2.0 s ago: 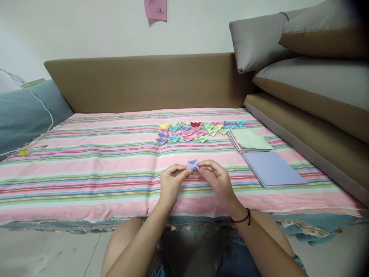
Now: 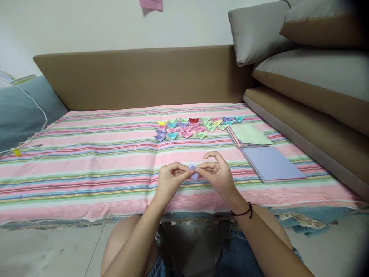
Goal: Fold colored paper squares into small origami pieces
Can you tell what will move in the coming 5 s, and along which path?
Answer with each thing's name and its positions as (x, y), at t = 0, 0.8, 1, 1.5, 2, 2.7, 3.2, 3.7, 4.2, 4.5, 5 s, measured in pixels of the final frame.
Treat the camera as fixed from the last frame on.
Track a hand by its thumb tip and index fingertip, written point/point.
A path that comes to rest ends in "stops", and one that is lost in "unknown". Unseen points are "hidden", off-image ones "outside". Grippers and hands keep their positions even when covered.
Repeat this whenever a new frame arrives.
left hand: (196, 171)/(191, 174) (191, 168)/(187, 165) (192, 169)/(188, 167) (193, 168)/(188, 168) (192, 168)/(185, 165) (195, 170)/(189, 163) (197, 172)/(192, 168) (195, 170)/(187, 173) (199, 173)/(194, 172) (197, 171)/(195, 171) (191, 166)/(189, 172)
right hand: (197, 169)/(203, 161) (192, 171)/(192, 171) (194, 168)/(193, 168) (192, 171)/(191, 170) (193, 170)/(194, 168) (194, 169)/(194, 167) (195, 168)/(198, 173) (196, 164)/(194, 169) (197, 167)/(195, 166) (194, 173)/(195, 170) (188, 179)/(195, 173)

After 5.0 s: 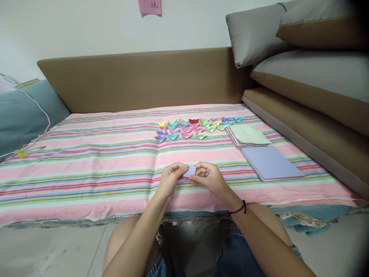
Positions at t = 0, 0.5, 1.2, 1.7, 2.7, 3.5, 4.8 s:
lavender origami piece: (190, 171) (192, 171) (192, 169) (193, 169) (194, 171) (196, 180) (199, 179)
left hand: (191, 166)/(189, 171) (192, 170)/(194, 170) (194, 170)/(194, 168) (190, 170)/(192, 169) (189, 172)/(191, 163) (194, 186)/(190, 183) (193, 188)/(199, 184)
right hand: (188, 178)/(195, 173) (194, 170)/(193, 169) (197, 169)/(194, 170) (199, 166)/(197, 164) (200, 168)/(200, 166) (203, 185)/(204, 180) (201, 185)/(198, 180)

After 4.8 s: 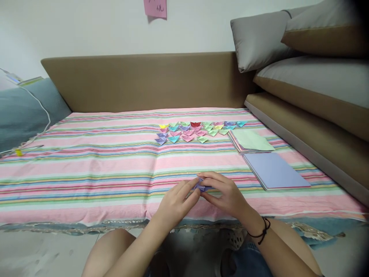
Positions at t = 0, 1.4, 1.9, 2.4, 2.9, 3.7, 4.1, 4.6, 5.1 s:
lavender origami piece: (200, 185) (199, 183) (199, 183) (199, 183) (200, 183) (200, 180) (192, 178) (193, 177) (190, 177)
left hand: (194, 195)/(201, 192) (194, 193)/(198, 192) (193, 193)/(199, 188) (194, 194)/(201, 190) (195, 195)/(202, 190) (198, 188)/(202, 179) (188, 182)/(187, 173) (193, 179)/(187, 174) (190, 182)/(190, 175)
right hand: (202, 192)/(199, 187) (204, 187)/(198, 186) (203, 189)/(197, 183) (205, 186)/(197, 184) (208, 185)/(201, 181) (205, 181)/(207, 172) (199, 183)/(200, 175) (199, 180)/(200, 173) (195, 181)/(191, 181)

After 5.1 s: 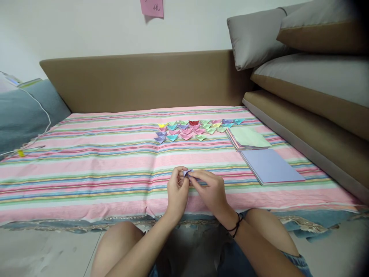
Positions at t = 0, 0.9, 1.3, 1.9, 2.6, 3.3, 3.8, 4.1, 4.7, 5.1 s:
lavender origami piece: (187, 174) (196, 173) (193, 175) (191, 175) (193, 171) (192, 173) (193, 175) (194, 181) stops
left hand: (188, 178)/(187, 171) (193, 179)/(192, 169) (193, 177)/(190, 171) (191, 178)/(188, 175) (191, 173)/(187, 172) (190, 175)/(186, 170) (189, 175)/(185, 176) (191, 181)/(188, 180) (190, 180)/(187, 182) (193, 182)/(183, 173)
right hand: (193, 177)/(188, 177) (199, 172)/(201, 169) (195, 175)/(199, 174) (194, 177)/(194, 176) (194, 175)/(203, 158) (195, 178)/(202, 160) (195, 179)/(198, 160) (196, 186)/(201, 182) (195, 183)/(204, 176) (194, 183)/(204, 169)

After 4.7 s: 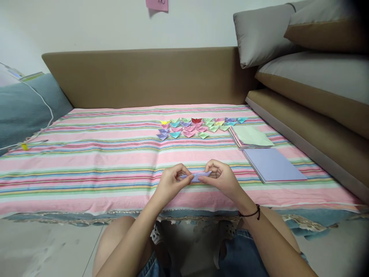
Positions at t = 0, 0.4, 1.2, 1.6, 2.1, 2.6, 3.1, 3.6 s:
lavender origami piece: (197, 177) (196, 176) (193, 169) (194, 171) (197, 174) (199, 173) (196, 175) (195, 175)
left hand: (194, 176)/(190, 178) (196, 177)/(186, 169) (188, 169)/(184, 165) (191, 172)/(187, 164) (194, 177)/(194, 169) (186, 164)/(194, 166) (189, 167)/(200, 170) (188, 166)/(199, 165)
right hand: (199, 178)/(207, 173) (198, 179)/(207, 166) (201, 174)/(201, 173) (200, 173)/(199, 169) (196, 178)/(194, 172) (201, 171)/(197, 172) (195, 177)/(190, 177) (199, 174)/(202, 170)

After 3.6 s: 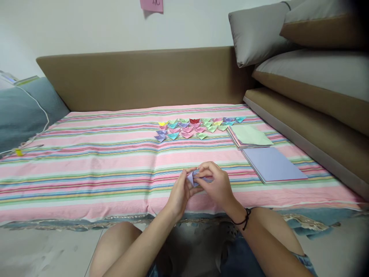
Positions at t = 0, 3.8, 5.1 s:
light green paper square: (251, 136) (243, 124) (203, 183)
left hand: (186, 169)/(197, 168) (199, 166)/(198, 168) (188, 190)/(195, 179)
right hand: (197, 177)/(200, 173) (248, 138)/(247, 138) (222, 188)/(218, 193)

